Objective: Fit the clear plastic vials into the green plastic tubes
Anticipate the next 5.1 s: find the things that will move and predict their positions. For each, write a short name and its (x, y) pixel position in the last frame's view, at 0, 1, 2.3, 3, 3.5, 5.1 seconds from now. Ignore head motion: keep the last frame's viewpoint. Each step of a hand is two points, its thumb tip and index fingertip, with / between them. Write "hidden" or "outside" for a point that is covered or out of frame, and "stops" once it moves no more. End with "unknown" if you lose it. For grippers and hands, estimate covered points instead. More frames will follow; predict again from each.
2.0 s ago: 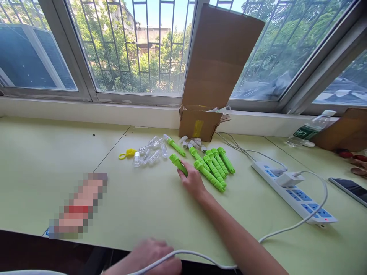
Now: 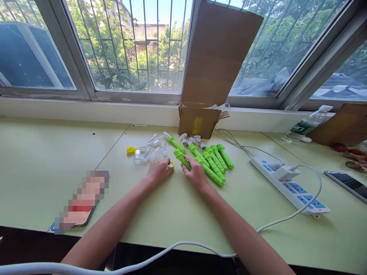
small yellow plastic ring: (170, 165) (166, 162) (169, 157) (169, 158) (170, 157) (177, 170)
left hand: (172, 168)/(170, 166) (167, 166)/(166, 167) (173, 162)/(168, 159) (173, 163)/(167, 162) (173, 164)/(169, 161) (177, 173)/(175, 172)

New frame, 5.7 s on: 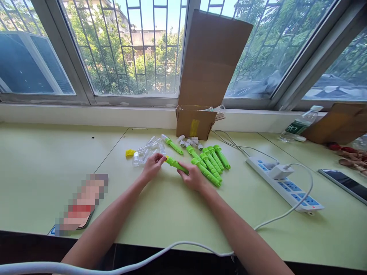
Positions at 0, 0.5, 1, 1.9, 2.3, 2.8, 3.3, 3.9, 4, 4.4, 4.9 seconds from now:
small yellow plastic ring: (165, 158) (167, 161) (168, 162) (169, 159) (170, 158) (170, 157) (172, 156) (172, 155) (171, 155) (174, 152) (172, 155)
left hand: (167, 158)/(165, 161) (168, 161)/(166, 163) (171, 166)/(168, 164) (172, 164)/(168, 162) (172, 162)/(169, 161) stops
right hand: (179, 171)/(174, 161) (181, 173)/(176, 163) (181, 174)/(175, 164) (180, 172)/(176, 161) (179, 171)/(176, 161) (179, 169)/(177, 160) (179, 168)/(177, 160) (180, 168)/(176, 161) (180, 168)/(176, 161) (183, 165)/(177, 162) (178, 169)/(179, 165)

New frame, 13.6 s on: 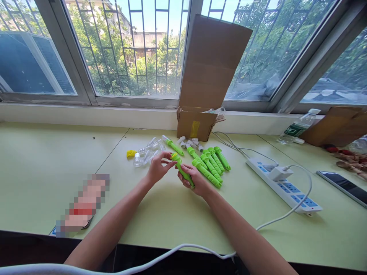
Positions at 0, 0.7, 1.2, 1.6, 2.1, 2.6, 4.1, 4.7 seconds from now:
right hand: (181, 166)/(178, 171) (176, 172)/(177, 167) (177, 170)/(174, 168) (177, 168)/(177, 172) (179, 167)/(180, 174) (180, 168)/(177, 172) (179, 171)/(181, 174) (181, 171)/(180, 171)

